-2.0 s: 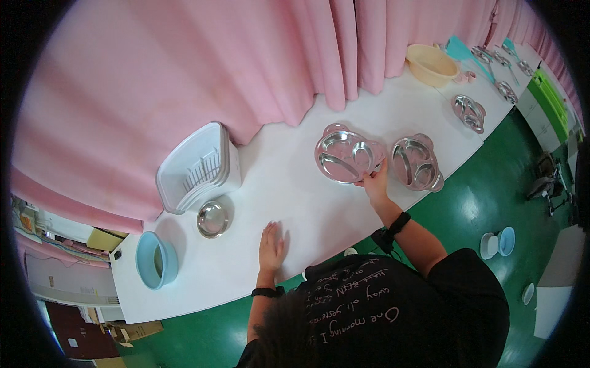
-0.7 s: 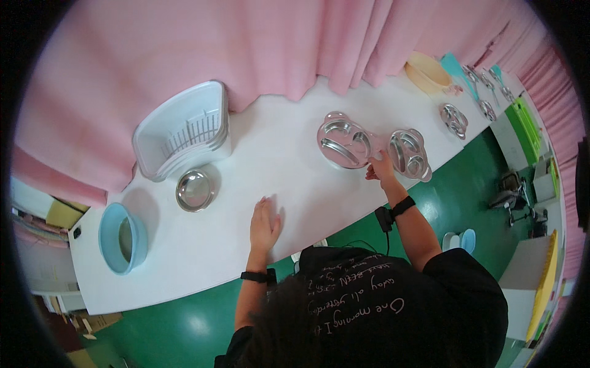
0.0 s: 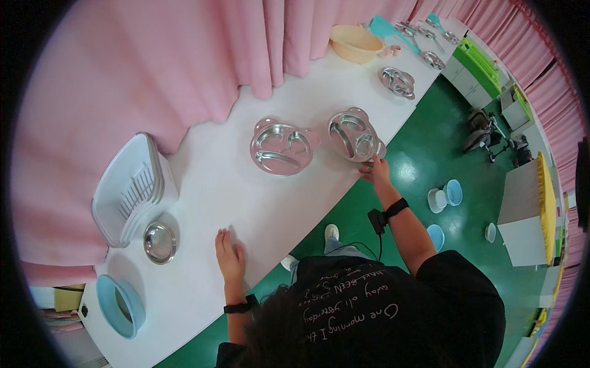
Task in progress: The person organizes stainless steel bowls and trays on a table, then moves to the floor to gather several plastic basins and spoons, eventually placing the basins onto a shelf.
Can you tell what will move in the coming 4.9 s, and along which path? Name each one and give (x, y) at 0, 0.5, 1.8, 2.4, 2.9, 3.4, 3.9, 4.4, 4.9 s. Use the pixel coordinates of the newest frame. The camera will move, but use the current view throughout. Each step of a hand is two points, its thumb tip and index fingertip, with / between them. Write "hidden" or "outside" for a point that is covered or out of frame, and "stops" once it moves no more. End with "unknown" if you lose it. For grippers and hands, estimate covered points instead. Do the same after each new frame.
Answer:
bear-shaped steel tray: (355, 135) (354, 135) (282, 148) (279, 153) (289, 142) (339, 121) (337, 133) hidden hidden
bear-shaped steel tray: (397, 82) (397, 82) (397, 82) (397, 82) (394, 86) (392, 84) (351, 103) (344, 118) (341, 121)
left hand: (237, 245)/(229, 233) (287, 216)/(287, 203) (282, 190)/(266, 173) (263, 184)/(248, 178) (279, 169)/(274, 169) (326, 143)/(318, 143) (322, 138)/(318, 141) (318, 138)/(318, 138) (309, 127)/(308, 129)
right hand: (374, 154)/(371, 159) (377, 151)/(375, 150) (312, 146)/(310, 148) (342, 121)/(343, 127) (409, 100)/(410, 105) (407, 95)/(406, 95) (374, 97)/(367, 96) (361, 105)/(354, 107) (366, 113)/(365, 111)

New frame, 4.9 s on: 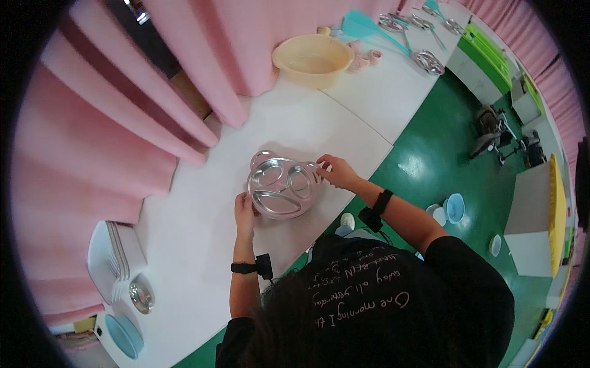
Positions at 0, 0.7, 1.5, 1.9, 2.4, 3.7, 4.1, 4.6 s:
bear-shaped steel tray: (282, 187) (333, 175) (430, 114) (422, 86) (415, 75) (408, 80) (409, 67) hidden
bear-shaped steel tray: (428, 62) (428, 62) (428, 62) (428, 62) (428, 62) (422, 63) (415, 73) (410, 81)
left hand: (248, 195)/(250, 194) (287, 190)/(287, 192) (397, 116)/(393, 119) (400, 98)/(396, 101) (401, 97)/(398, 101) (400, 100)/(391, 104) (403, 82)/(398, 83) (400, 86)/(397, 89)
right hand: (318, 169)/(319, 163) (356, 163)/(354, 159) (438, 122)/(434, 118) (429, 93)/(426, 88) (411, 78)/(407, 72) (431, 59)/(433, 62) (425, 61)/(425, 65) (417, 71)/(418, 74)

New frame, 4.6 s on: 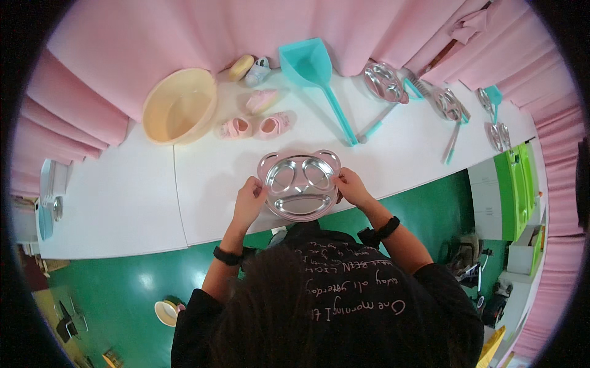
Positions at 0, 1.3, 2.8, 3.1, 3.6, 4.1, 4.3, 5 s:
bear-shaped steel tray: (384, 83) (381, 82) (301, 186) (300, 185) (298, 184) (284, 191) stops
left hand: (267, 188)/(261, 189) (261, 190)/(255, 192) (268, 190)/(266, 185) (272, 192)/(266, 185) (269, 193)/(260, 185) (248, 197)/(246, 190) (240, 194)/(241, 189) (241, 195)/(244, 192)
right hand: (333, 177)/(336, 182) (382, 100)/(378, 102) (334, 187)/(333, 195) (333, 188)/(336, 196) (360, 166)/(359, 170) (442, 126)/(440, 126) (450, 123)/(447, 125) (445, 119)/(442, 120)

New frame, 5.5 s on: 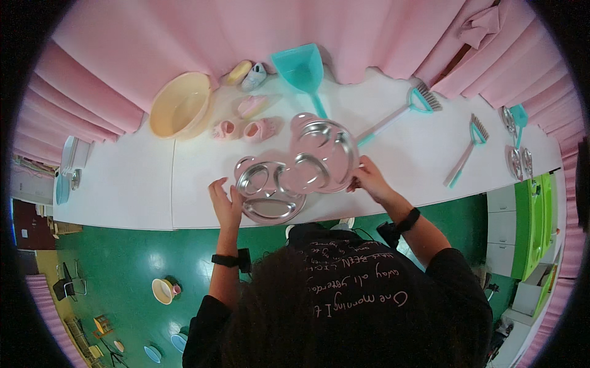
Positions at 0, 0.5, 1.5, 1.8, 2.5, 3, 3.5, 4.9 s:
bear-shaped steel tray: (321, 155) (265, 172) (271, 190) (271, 190) (275, 187) (364, 201) (457, 226) (498, 169)
left hand: (231, 186)/(226, 180) (235, 187)/(234, 172) (242, 183)/(238, 167) (242, 185)/(236, 170) (242, 179)/(243, 181) (327, 186)/(323, 191) (441, 202)/(434, 203) (484, 158)/(482, 161)
right hand: (353, 168)/(354, 164) (296, 194)/(298, 189) (307, 193)/(312, 193) (305, 194)/(311, 196) (300, 195)/(308, 196) (385, 212)/(386, 213) (463, 241)/(459, 243) (503, 178)/(500, 181)

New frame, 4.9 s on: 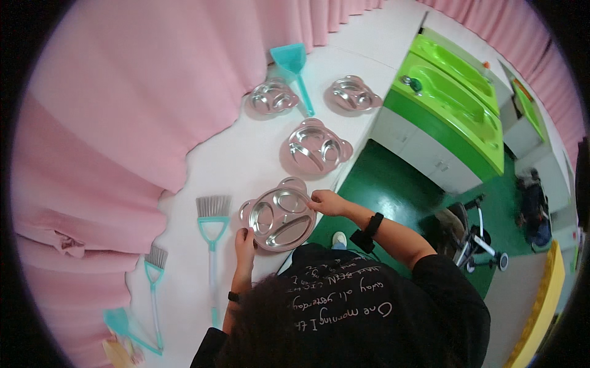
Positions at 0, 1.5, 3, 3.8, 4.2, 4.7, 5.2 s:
bear-shaped steel tray: (315, 148) (318, 141) (286, 210) (286, 210) (286, 216) hidden hidden
bear-shaped steel tray: (273, 98) (273, 98) (273, 98) (267, 104) (274, 164) (285, 208) (285, 208)
left hand: (250, 227)/(253, 232) (260, 226)/(259, 226) (266, 232)/(260, 232) (262, 234)/(257, 232) (259, 231)/(256, 230) stops
right hand: (308, 203)/(314, 203) (343, 152)/(345, 161) (303, 162)/(310, 165) (293, 102)/(293, 105) (301, 130)/(302, 138) (305, 169)/(309, 175) (301, 164)/(310, 175)

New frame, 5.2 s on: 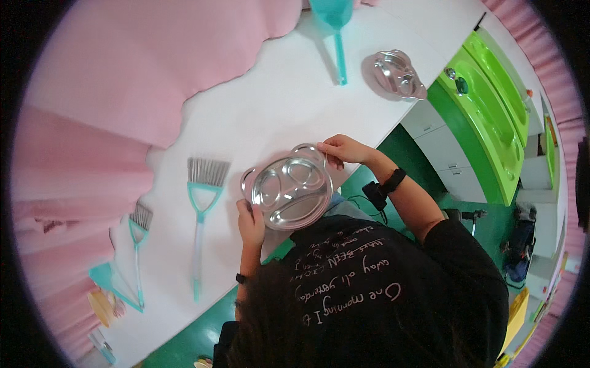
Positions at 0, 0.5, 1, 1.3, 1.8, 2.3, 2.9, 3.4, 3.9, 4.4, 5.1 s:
bear-shaped steel tray: (289, 190) (281, 194) (283, 194) (285, 194) (287, 191) (303, 221) hidden hidden hidden hidden hidden
bear-shaped steel tray: (397, 75) (397, 75) (392, 70) (393, 58) (330, 57) (288, 176) (290, 188) (291, 187) (295, 177) (277, 225) (259, 344)
left hand: (254, 207)/(249, 204) (251, 210)/(248, 205) (250, 205)/(251, 206) (252, 206)/(253, 207) (251, 204)/(251, 205) (249, 204)/(252, 201) (258, 202)/(258, 198) (261, 203)/(263, 194) (272, 194)/(266, 192) (277, 253)/(272, 256) (273, 351)/(277, 350)
right hand: (319, 144)/(327, 158) (407, 100)/(401, 104) (408, 89)/(404, 95) (413, 66)/(409, 72) (372, 53)/(378, 65) (316, 139)/(321, 148) (322, 161)/(328, 169) (323, 166)/(332, 163) (323, 159)/(325, 163) (285, 190)/(287, 187) (245, 323)/(240, 315)

